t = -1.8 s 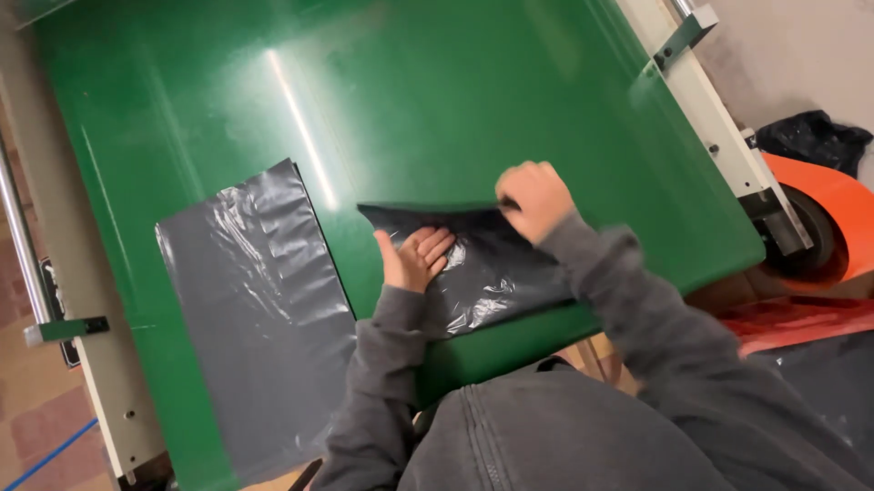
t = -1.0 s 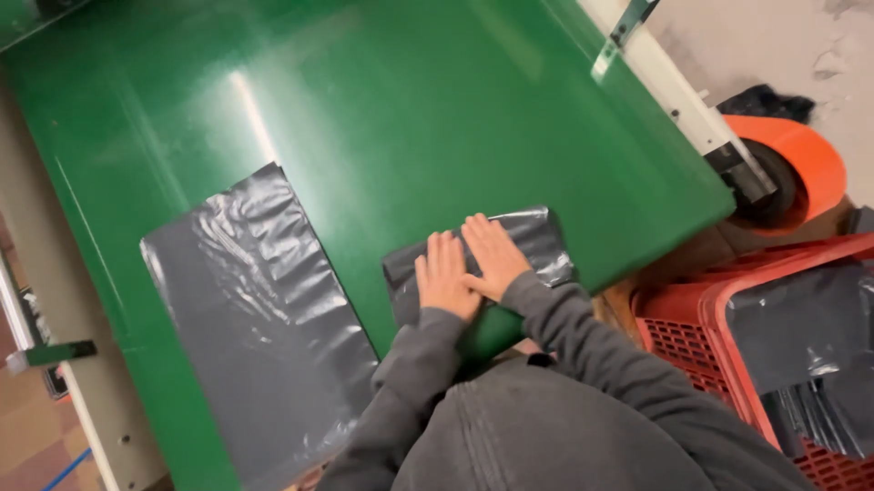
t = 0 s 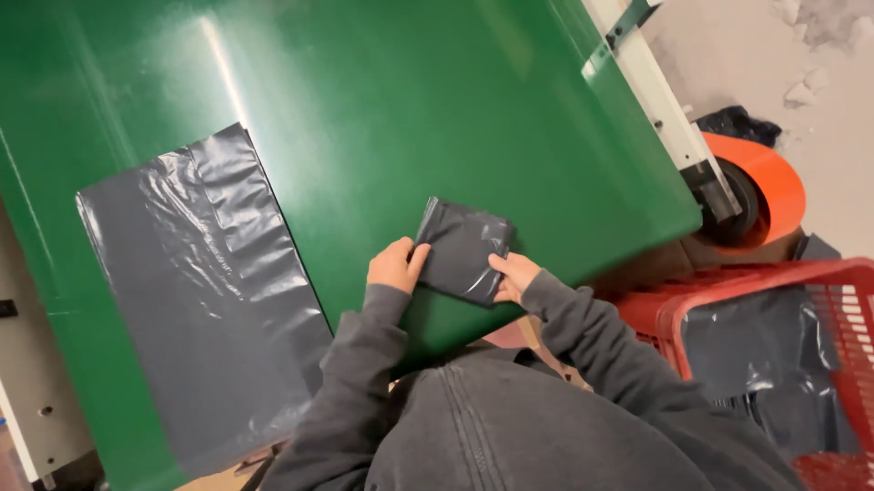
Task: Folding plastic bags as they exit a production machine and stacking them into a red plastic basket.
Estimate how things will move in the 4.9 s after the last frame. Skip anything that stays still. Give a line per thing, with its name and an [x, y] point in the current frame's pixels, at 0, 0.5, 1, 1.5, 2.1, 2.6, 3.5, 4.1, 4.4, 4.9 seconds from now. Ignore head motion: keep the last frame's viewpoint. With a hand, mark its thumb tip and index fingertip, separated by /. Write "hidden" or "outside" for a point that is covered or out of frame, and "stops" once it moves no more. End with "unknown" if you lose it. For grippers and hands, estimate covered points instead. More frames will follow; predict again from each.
dark gray plastic bag: [462, 252] [467, 230] stops
dark gray plastic bag: [205, 300] [205, 300] [205, 300] [244, 321] [214, 250] [229, 251] [199, 283] [265, 275] [283, 273] [405, 284]
left hand: [429, 249]/[410, 261] [412, 253]/[399, 246] [192, 472]/[202, 467] [248, 451]/[253, 450] [93, 267]/[115, 261] [165, 260]/[127, 246] [181, 340]/[139, 319] [215, 269]/[237, 293] [236, 269]/[218, 276] [360, 279]/[351, 272]
right hand: [489, 254]/[486, 254] [410, 289]/[400, 235] [404, 407]/[405, 397] [387, 407]/[397, 397] [262, 158]/[259, 184] [257, 182]/[257, 153] [302, 271]/[280, 267] [299, 314]/[284, 308] [319, 270]/[326, 266] [438, 281]/[457, 266]

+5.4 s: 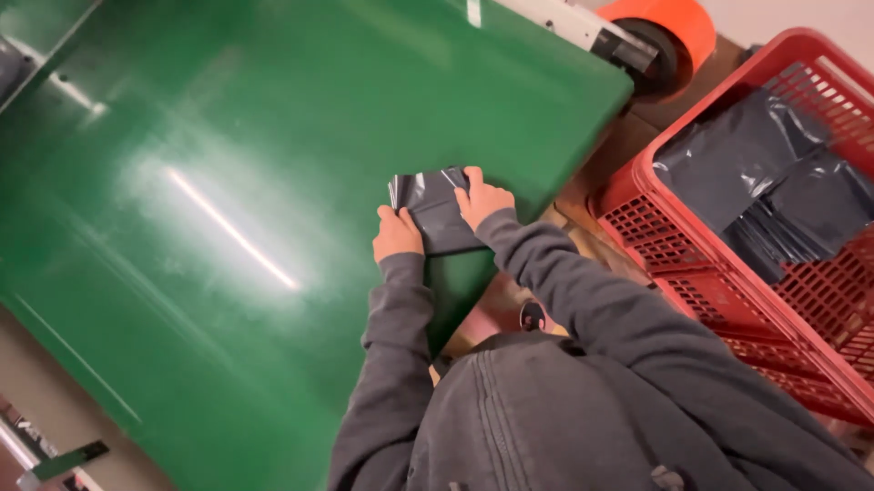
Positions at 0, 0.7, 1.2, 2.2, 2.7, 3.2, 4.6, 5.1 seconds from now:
dark gray plastic bag: [432, 205] [526, 198] [755, 262] [686, 275] hidden hidden hidden hidden
dark gray plastic bag: [436, 213] [540, 190] [773, 251] [696, 269] [726, 238] [732, 236] [715, 269] [715, 269]
dark gray plastic bag: hidden hidden hidden hidden hidden hidden [254, 133] [377, 195]
left hand: [405, 211]/[396, 220] [530, 199]/[543, 171] [591, 201]/[595, 177] [576, 205]/[577, 184] [573, 220]/[574, 195] [523, 267]/[517, 246] [420, 388]/[393, 351] [431, 299]/[431, 277]
right hand: [460, 191]/[470, 174] [556, 195]/[554, 147] [810, 268]/[826, 251] [715, 292]/[717, 283] [695, 271]/[699, 242] [672, 288]/[665, 252] [489, 246]/[496, 244] [505, 239]/[523, 240]

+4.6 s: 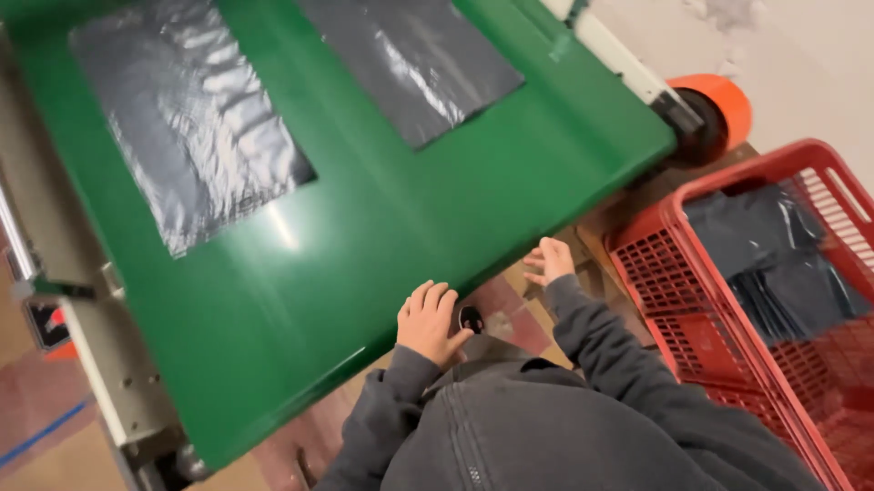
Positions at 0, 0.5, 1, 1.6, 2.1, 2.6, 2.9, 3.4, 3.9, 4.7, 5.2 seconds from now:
dark gray plastic bag: [410, 55] [484, 151] [490, 178] [451, 171] [445, 157] [447, 177] [458, 186] [482, 194] [498, 198] [508, 182] [506, 179]
dark gray plastic bag: [191, 116] [191, 116] [191, 116] [191, 116] [191, 116] [191, 116] [191, 116] [191, 116] [191, 116] [191, 116] [299, 289]
left hand: [469, 337]/[454, 295] [497, 261]/[505, 240] [478, 251]/[481, 229] [389, 185]/[377, 201] [388, 181]/[368, 191] [434, 174]/[445, 169] [360, 217]/[396, 202] [460, 262]/[431, 238] [502, 230]/[482, 244] [471, 201]/[453, 197] [381, 404]/[321, 381]
right hand: [546, 239]/[548, 241] [559, 238]/[569, 247] [601, 221]/[592, 215] [507, 159]/[512, 144] [485, 120]/[491, 103] [454, 124]/[452, 111] [524, 160]/[517, 156] [555, 172]/[539, 169] [506, 259]/[489, 257] [479, 220]/[463, 183] [464, 308]/[428, 253]

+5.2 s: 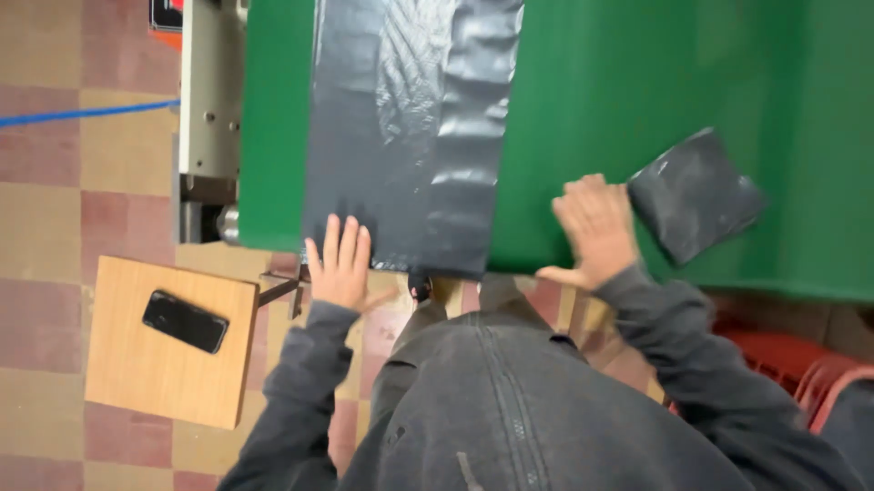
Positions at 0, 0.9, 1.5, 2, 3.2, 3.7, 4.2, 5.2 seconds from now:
dark gray plastic bag: [696, 195] [696, 195] [696, 195] [696, 195] [696, 195] [696, 195] [679, 195] [664, 235]
dark gray plastic bag: [410, 130] [436, 79] [431, 66] [434, 75] [456, 127] [521, 162] [665, 197] [650, 221]
left hand: [401, 288]/[368, 230] [327, 130]/[329, 116] [339, 93]/[329, 98] [385, 19]/[417, 27] [407, 74]/[411, 107] [504, 144]/[495, 129] [669, 159]/[640, 152] [672, 229]/[687, 211]
right hand: [538, 273]/[555, 199] [520, 130]/[517, 118] outside outside [479, 157]/[480, 152] [527, 179]/[553, 174] [693, 209]/[714, 218] [673, 250]/[785, 235]

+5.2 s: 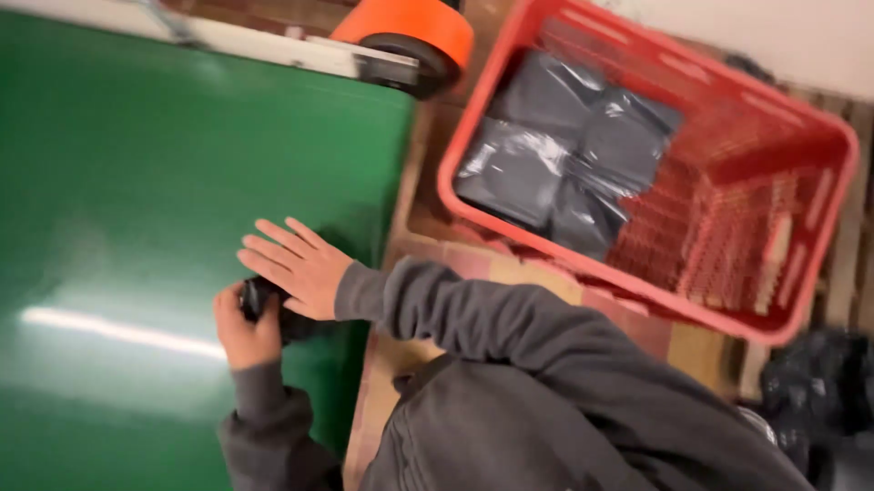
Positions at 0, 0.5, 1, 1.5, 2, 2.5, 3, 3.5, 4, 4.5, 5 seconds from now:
dark gray plastic bag: [280, 307] [644, 194] [572, 227] hidden hidden hidden hidden hidden hidden hidden hidden
dark gray plastic bag: [276, 307] [686, 154] [588, 209] [567, 200] [555, 228] stops
dark gray plastic bag: hidden hidden hidden hidden hidden hidden hidden outside outside outside [208, 310]
left hand: [280, 295]/[258, 289] [439, 283]/[432, 256] [423, 278]/[416, 253] [418, 290]/[410, 266] [361, 377]/[365, 378] outside outside outside outside outside [327, 393]/[307, 381]
right hand: [290, 305]/[250, 252] [692, 194]/[694, 163] [604, 233]/[604, 222] [535, 262]/[528, 214] [583, 188]/[579, 172] outside outside outside [363, 297]/[365, 295] [358, 301]/[358, 299] [374, 276]/[394, 256]

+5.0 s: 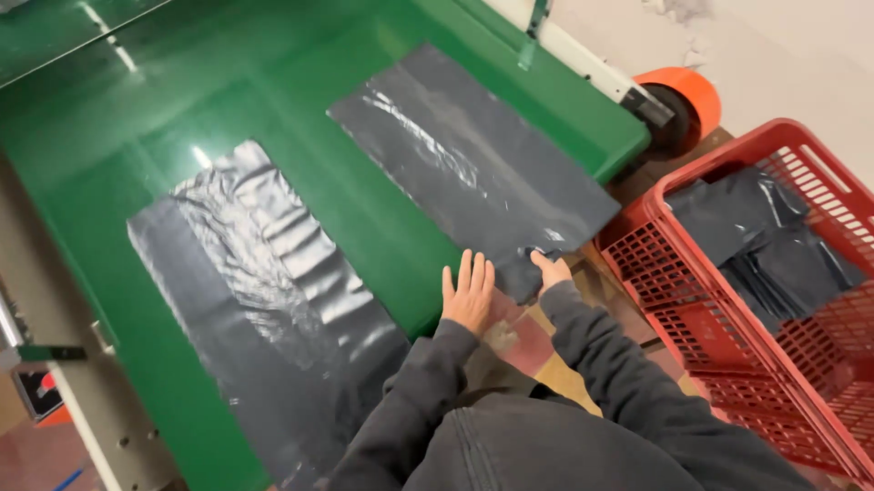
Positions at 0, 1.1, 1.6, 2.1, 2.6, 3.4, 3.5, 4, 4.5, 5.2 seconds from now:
dark gray plastic bag: [471, 166] [447, 178] [443, 170] [455, 176] [471, 169] [491, 175] [485, 172] [485, 174] [511, 185] [511, 185]
dark gray plastic bag: [273, 314] [273, 314] [273, 314] [273, 314] [273, 314] [273, 314] [273, 314] [273, 314] [320, 293] [347, 311]
left hand: [491, 285]/[490, 264] [367, 183]/[362, 196] [392, 173]/[388, 177] [351, 217]/[381, 211] [455, 244]/[449, 251] [461, 185]/[444, 196] [461, 187]/[444, 196] [388, 277]/[361, 266] [293, 467]/[296, 479] [339, 460]/[338, 452]
right hand: [535, 249]/[551, 250] [475, 137]/[479, 122] [446, 133]/[442, 117] [526, 175]/[511, 173] [481, 231]/[460, 207] [522, 194]/[533, 189] [496, 196]/[506, 191] [468, 215]/[447, 180] [455, 361]/[451, 352] [458, 359]/[459, 357]

